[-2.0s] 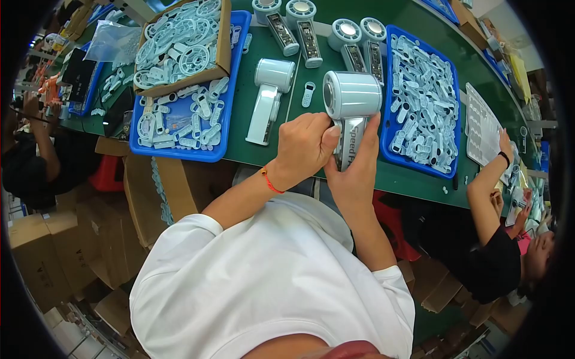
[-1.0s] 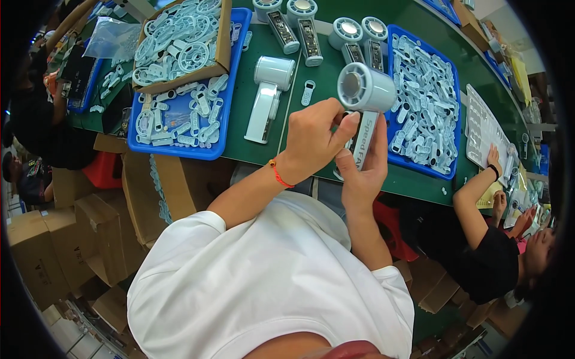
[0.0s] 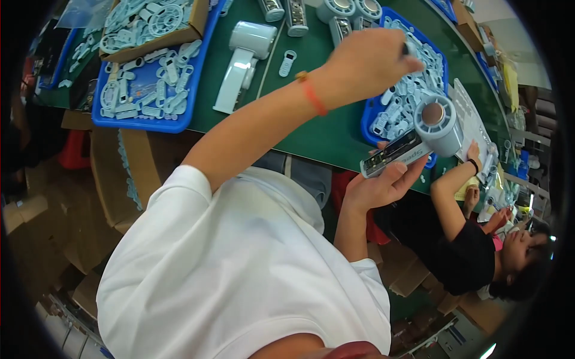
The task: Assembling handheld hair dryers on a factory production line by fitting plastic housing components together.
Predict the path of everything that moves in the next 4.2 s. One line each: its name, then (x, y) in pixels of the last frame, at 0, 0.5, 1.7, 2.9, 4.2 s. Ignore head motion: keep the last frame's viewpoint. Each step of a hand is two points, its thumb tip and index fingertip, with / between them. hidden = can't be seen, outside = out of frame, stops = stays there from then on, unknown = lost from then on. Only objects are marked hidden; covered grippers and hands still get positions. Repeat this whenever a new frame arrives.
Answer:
pale blue handheld dryer: (415, 141) (304, 97) (285, 107) (310, 91) (327, 101)
small pale blue cover plate: hidden (393, 133) (314, 145) (314, 119) (322, 123)
left hand: (416, 67)/(393, 57) (312, 105)/(317, 91) (292, 147)/(287, 100) (315, 142)/(293, 80) (315, 147)/(314, 100)
right hand: (405, 167)/(425, 152) (380, 112)/(381, 104) (320, 157)/(317, 153) (314, 118)/(320, 106) (316, 119)/(312, 88)

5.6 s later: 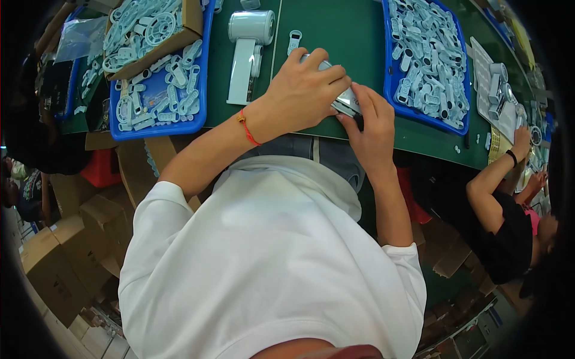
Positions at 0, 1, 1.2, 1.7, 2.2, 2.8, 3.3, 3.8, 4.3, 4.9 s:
pale blue handheld dryer: (334, 86) (346, 74) outside outside outside stops
pale blue handheld dryer: hidden hidden outside outside outside outside (292, 43) (316, 44) (334, 52) (335, 51)
small pale blue cover plate: hidden hidden hidden hidden hidden hidden (357, 80) (344, 76) (340, 81) (333, 77)
left hand: (329, 108)/(345, 83) (322, 83)/(295, 33) (293, 72)/(298, 41) outside outside unknown
right hand: (345, 115)/(355, 85) (356, 107)/(372, 78) (410, 22)/(377, 16) outside (326, 1)/outside (434, 23)/(427, 15) (348, 85)/(348, 69) (345, 80)/(346, 58) (342, 81)/(344, 73) (335, 77)/(338, 71)

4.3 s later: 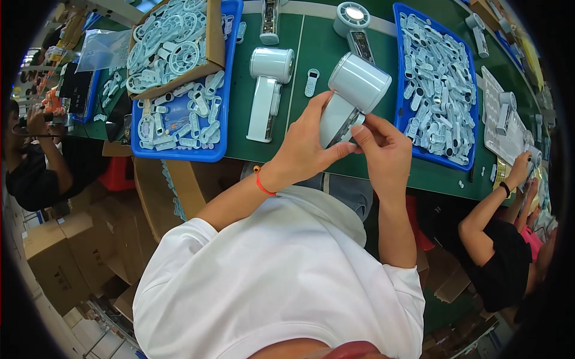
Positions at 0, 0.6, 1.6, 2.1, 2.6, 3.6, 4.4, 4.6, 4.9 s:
pale blue handheld dryer: (349, 99) (350, 97) (396, 152) (331, 138) (333, 142) (364, 42) (442, 5) stops
small pale blue cover plate: (353, 127) (347, 122) hidden hidden hidden (380, 69) outside stops
left hand: (354, 150)/(334, 92) (347, 135)/(332, 96) (325, 157)/(327, 152) (330, 156)/(340, 124) (331, 155)/(339, 130) (332, 102)/(329, 54) outside outside outside
right hand: (356, 125)/(358, 115) (349, 120)/(353, 111) (355, 132)/(366, 121) (345, 161)/(350, 120) (345, 163)/(350, 131) (354, 95)/(364, 69) (432, 44)/(427, 36) (436, 56)/(435, 46) (437, 61)/(432, 41)

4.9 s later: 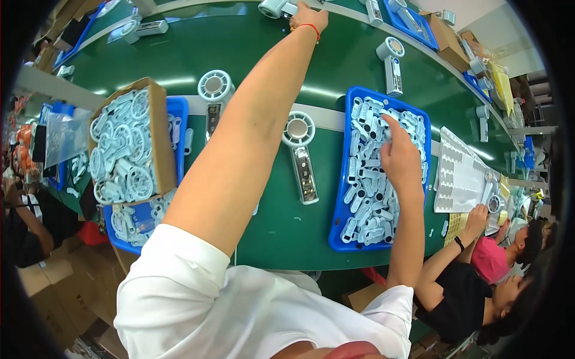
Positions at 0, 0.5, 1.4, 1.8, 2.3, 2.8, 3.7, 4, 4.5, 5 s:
pale blue handheld dryer: (289, 9) (351, 47) (272, 197) (285, 199) (291, 201) (293, 203) (309, 214) (313, 249) (275, 225) (286, 226)
small pale blue cover plate: hidden (363, 164) (305, 231) (298, 221) (296, 226) (294, 225) hidden hidden hidden hidden
left hand: (323, 12)/(307, 11) (294, 77)/(286, 27) (248, 239)/(269, 221) (282, 253)/(265, 204) (292, 256)/(269, 208) (290, 252)/(277, 213) (291, 257)/(284, 223) (266, 252)/(268, 248) (275, 255)/(283, 239) (278, 251)/(288, 238)
right hand: (388, 143)/(387, 121) (364, 180)/(345, 144) (298, 246)/(294, 236) (290, 242)/(298, 221) (291, 242)/(297, 229) (288, 242)/(297, 226) (284, 246)/(291, 209) (274, 254)/(286, 246) (288, 253)/(286, 230) (294, 253)/(296, 235)

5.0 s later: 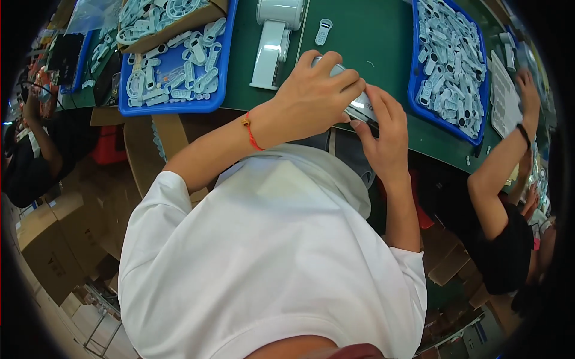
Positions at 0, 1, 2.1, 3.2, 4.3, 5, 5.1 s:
pale blue handheld dryer: (349, 92) (370, 58) outside stops
pale blue handheld dryer: hidden hidden outside (356, 39) (390, 64) (404, 71) (396, 71)
small pale blue cover plate: hidden (370, 90) outside hidden hidden hidden hidden
small pale blue cover plate: hidden hidden (438, 47) (388, 86) (385, 93) (395, 92) (389, 90)
left hand: (341, 114)/(360, 86) (376, 100)/(362, 57) outside (374, 99)/(355, 46) (381, 107)/(369, 65) (394, 110)/(384, 85) (389, 103)/(385, 81)
right hand: (359, 121)/(368, 88) (378, 99)/(377, 72) (454, 51)/(448, 42) (397, 83)/(394, 64) (403, 80)/(398, 48) (409, 90)/(399, 53) (405, 83)/(391, 53)

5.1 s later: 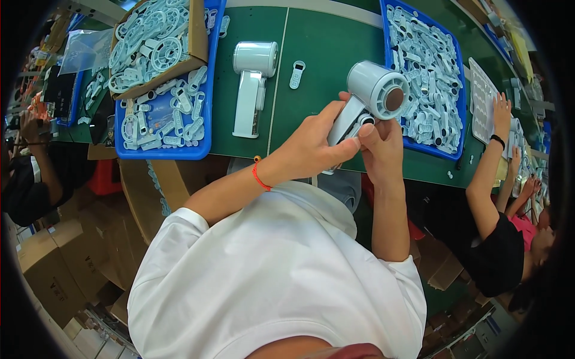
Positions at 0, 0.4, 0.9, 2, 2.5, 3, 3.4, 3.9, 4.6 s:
pale blue handheld dryer: (365, 108) (374, 131) (310, 116) (321, 126) (323, 122) (336, 22) outside outside hidden
pale blue handheld dryer: outside outside outside outside outside outside outside outside (281, 25)
small pale blue cover plate: (359, 127) hidden hidden hidden hidden (332, 34) outside outside hidden
small pale blue cover plate: hidden hidden hidden hidden hidden hidden (391, 112) (379, 114) (356, 118)
left hand: (357, 143)/(355, 118) (317, 145)/(321, 123) (327, 157)/(344, 129) (328, 146)/(332, 120) (334, 143)/(336, 106) (354, 46)/(332, 34) outside outside (291, 59)/(303, 32)
right hand: (368, 126)/(361, 89) (333, 125)/(353, 110) (325, 142)/(323, 114) (340, 150)/(343, 122) (344, 147)/(348, 121) (400, 109)/(407, 94) (393, 110)/(399, 103) (375, 112)/(374, 105) (361, 120)/(358, 107)

